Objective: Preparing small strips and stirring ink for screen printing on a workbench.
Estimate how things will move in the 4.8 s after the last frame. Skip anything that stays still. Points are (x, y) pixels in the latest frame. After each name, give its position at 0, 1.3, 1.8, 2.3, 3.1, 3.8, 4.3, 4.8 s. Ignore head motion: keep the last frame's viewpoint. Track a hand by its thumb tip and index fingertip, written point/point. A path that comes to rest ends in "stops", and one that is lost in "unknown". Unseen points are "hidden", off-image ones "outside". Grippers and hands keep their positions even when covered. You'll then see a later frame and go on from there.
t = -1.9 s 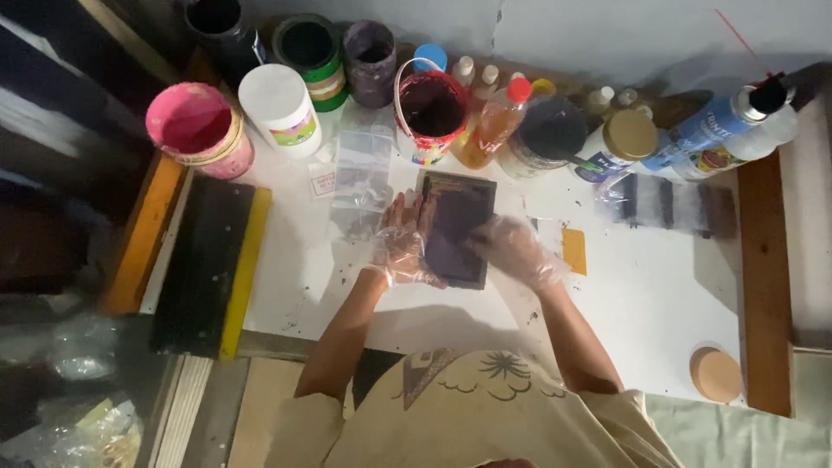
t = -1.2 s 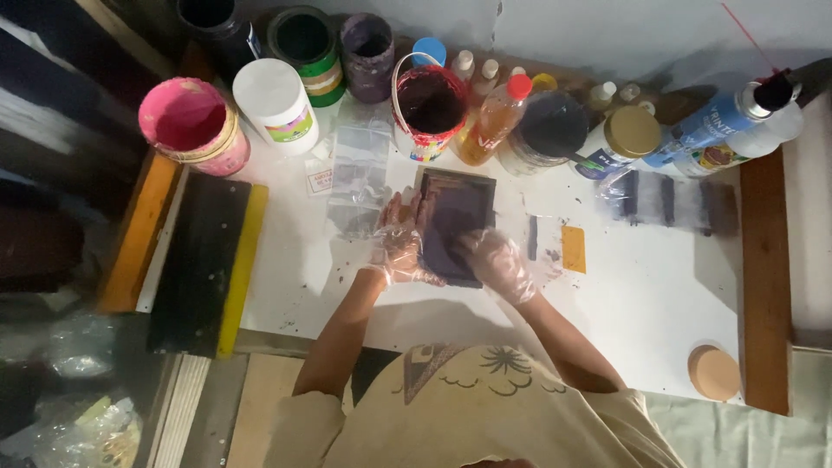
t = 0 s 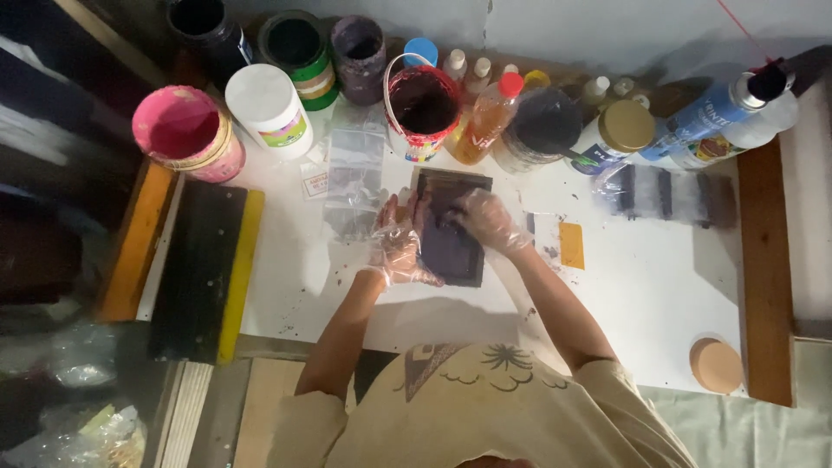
small ink-stained squeegee: (449, 212) (453, 247) (456, 206) (445, 200) (446, 249) (460, 201) (467, 225) (466, 226)
left hand: (427, 220)/(434, 200) (426, 230)/(435, 199) (432, 240)/(440, 201) (423, 214)/(437, 196) (416, 223)/(431, 196) (428, 225)/(439, 195) (428, 222)/(441, 196) (436, 217)/(443, 198)
right hand: (454, 214)/(453, 208) (454, 248)/(457, 242) (461, 211)/(465, 201) (456, 213)/(453, 206) (457, 248)/(447, 252) (460, 207)/(462, 196) (455, 228)/(456, 217) (464, 226)/(468, 224)

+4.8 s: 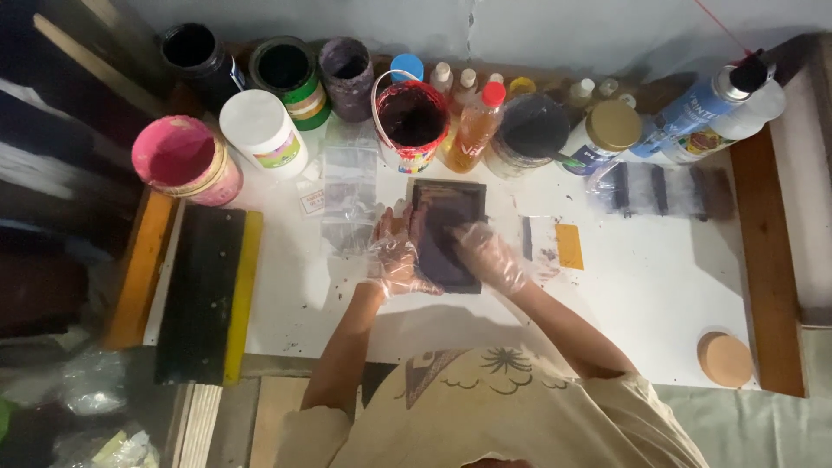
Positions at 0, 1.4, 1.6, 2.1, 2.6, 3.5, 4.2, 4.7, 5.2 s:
small ink-stained squeegee: (458, 235) (459, 223) (462, 212) (447, 243) (462, 203) (456, 276) (454, 233) (457, 210) (449, 264)
left hand: (424, 229)/(429, 211) (405, 231)/(420, 211) (423, 248)/(426, 213) (409, 263)/(426, 212) (425, 239)/(431, 210) (407, 230)/(418, 214) (432, 257)/(427, 214) (425, 230)/(423, 209) (429, 244)/(418, 208)
right hand: (456, 236)/(460, 233) (460, 232)/(462, 223) (458, 213)/(463, 206) (446, 252)/(456, 253) (454, 210)/(458, 196) (465, 279)/(470, 272) (458, 235)/(464, 236) (453, 213)/(458, 204) (450, 264)/(460, 267)

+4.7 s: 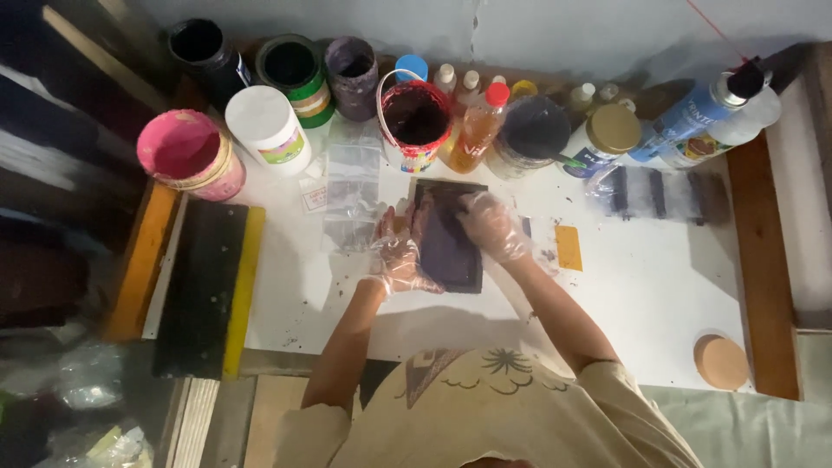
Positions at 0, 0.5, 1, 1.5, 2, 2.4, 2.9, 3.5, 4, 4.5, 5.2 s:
small wooden printing screen: (449, 235) (452, 234) (448, 236) (447, 238) (451, 236) (455, 238) (453, 238) (453, 235) (440, 229) (385, 245) (308, 295)
small ink-stained squeegee: (460, 208) (450, 262) (455, 281) (454, 282) (462, 284) (468, 283) (468, 283) (468, 283) (451, 281) (401, 302) (322, 353)
left hand: (429, 227)/(428, 206) (431, 242)/(421, 206) (407, 227)/(421, 212) (413, 246)/(425, 213) (449, 277)/(421, 209) (441, 234)/(417, 219) (440, 238)/(415, 238) (434, 233)/(420, 234) (418, 232)/(403, 231) (360, 253)/(346, 252) (278, 315)/(250, 318)
right hand: (456, 212)/(460, 203) (452, 263)/(461, 266) (451, 285)/(457, 279) (466, 287)/(480, 282) (485, 263)/(484, 254) (540, 249)/(544, 240) (556, 254)/(556, 245) (559, 261)/(555, 253) (565, 264)/(557, 258) (581, 251)/(575, 242) (360, 338)/(350, 320)

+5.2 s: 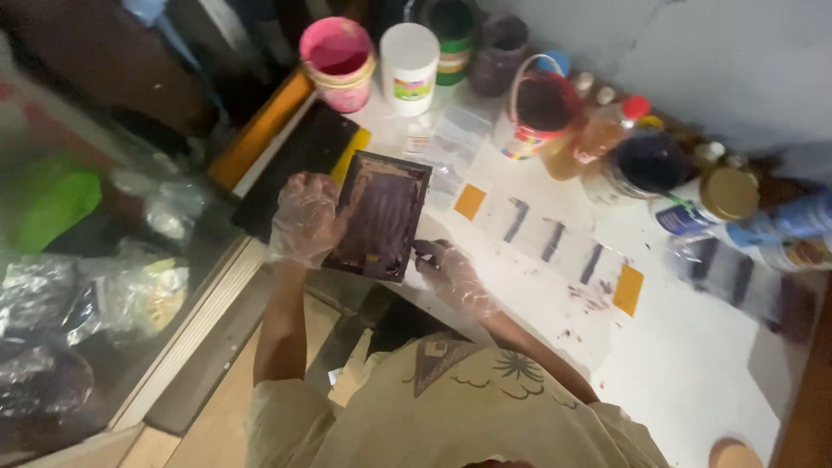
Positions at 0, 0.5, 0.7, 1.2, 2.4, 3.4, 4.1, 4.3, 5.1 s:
small wooden printing screen: (380, 216) (326, 205) (324, 202) (322, 199) (315, 188) stops
small ink-stained squeegee: (373, 265) (305, 252) (301, 248) (299, 243) (289, 240) stops
left hand: (354, 216)/(330, 208) (285, 192)/(269, 194) (281, 187)/(263, 186) (279, 180)/(266, 173) (472, 199)/(471, 179) (527, 194)/(527, 174) (517, 188)/(514, 172) (511, 196)/(506, 185) (514, 183)/(512, 178)
right hand: (416, 264)/(412, 246) (344, 253)/(346, 234) (344, 257)/(338, 236) (333, 240)/(343, 248) (634, 285)/(636, 276) (628, 263)/(643, 256) (620, 263)/(637, 250) (614, 268)/(634, 249) (649, 254)/(646, 253)

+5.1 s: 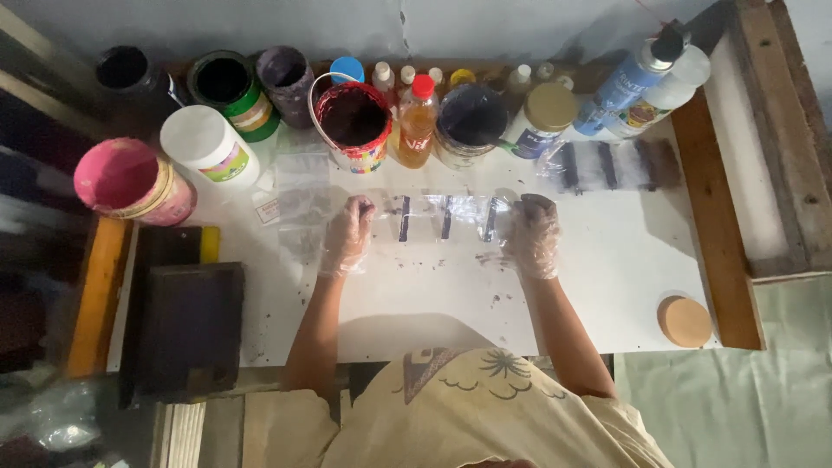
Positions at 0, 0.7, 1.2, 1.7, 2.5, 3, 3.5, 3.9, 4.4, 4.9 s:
clear plastic strip with dark printed stripes: (446, 218) (546, 210) (607, 169) (602, 164) (614, 157) (608, 168) stops
left hand: (371, 210)/(367, 205) (481, 199)/(475, 188) (554, 166)/(547, 151) (554, 156)/(552, 154) (563, 153)/(553, 161) (430, 186)/(433, 178) (279, 235)/(275, 219) (254, 240)/(259, 228) (267, 236)/(256, 256) (229, 244)/(237, 248)
right hand: (518, 204)/(516, 203) (629, 192)/(630, 191) (688, 144)/(705, 148) (708, 135)/(697, 148) (693, 119)/(716, 118) (580, 190)/(558, 201) (361, 260)/(360, 277) (362, 278)/(363, 287) (382, 276)/(395, 278) (417, 252)/(422, 259)

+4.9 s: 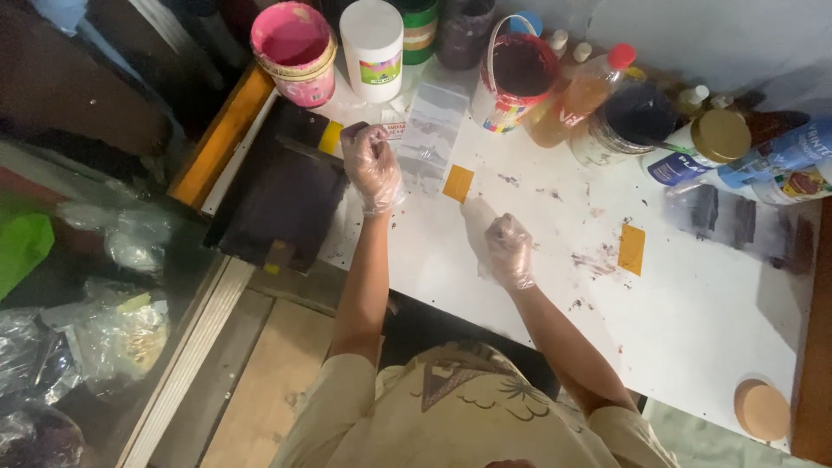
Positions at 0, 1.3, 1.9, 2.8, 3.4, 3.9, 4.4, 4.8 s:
clear plastic strip: (429, 139) (429, 139) (429, 139) (434, 132) (435, 125) (457, 77) (467, 25) (481, 12)
left hand: (379, 131)/(386, 136) (376, 140)/(383, 127) (381, 133)/(390, 124) (390, 134)/(391, 121) (438, 164)/(429, 155) (444, 159)/(426, 147) (447, 162)/(441, 151) (447, 146)/(436, 142)
right hand: (501, 230)/(503, 238) (435, 183)/(445, 154) (432, 189)/(441, 156) (450, 170)/(460, 142) (451, 153)/(466, 129) (494, 18)/(510, 3) outside outside

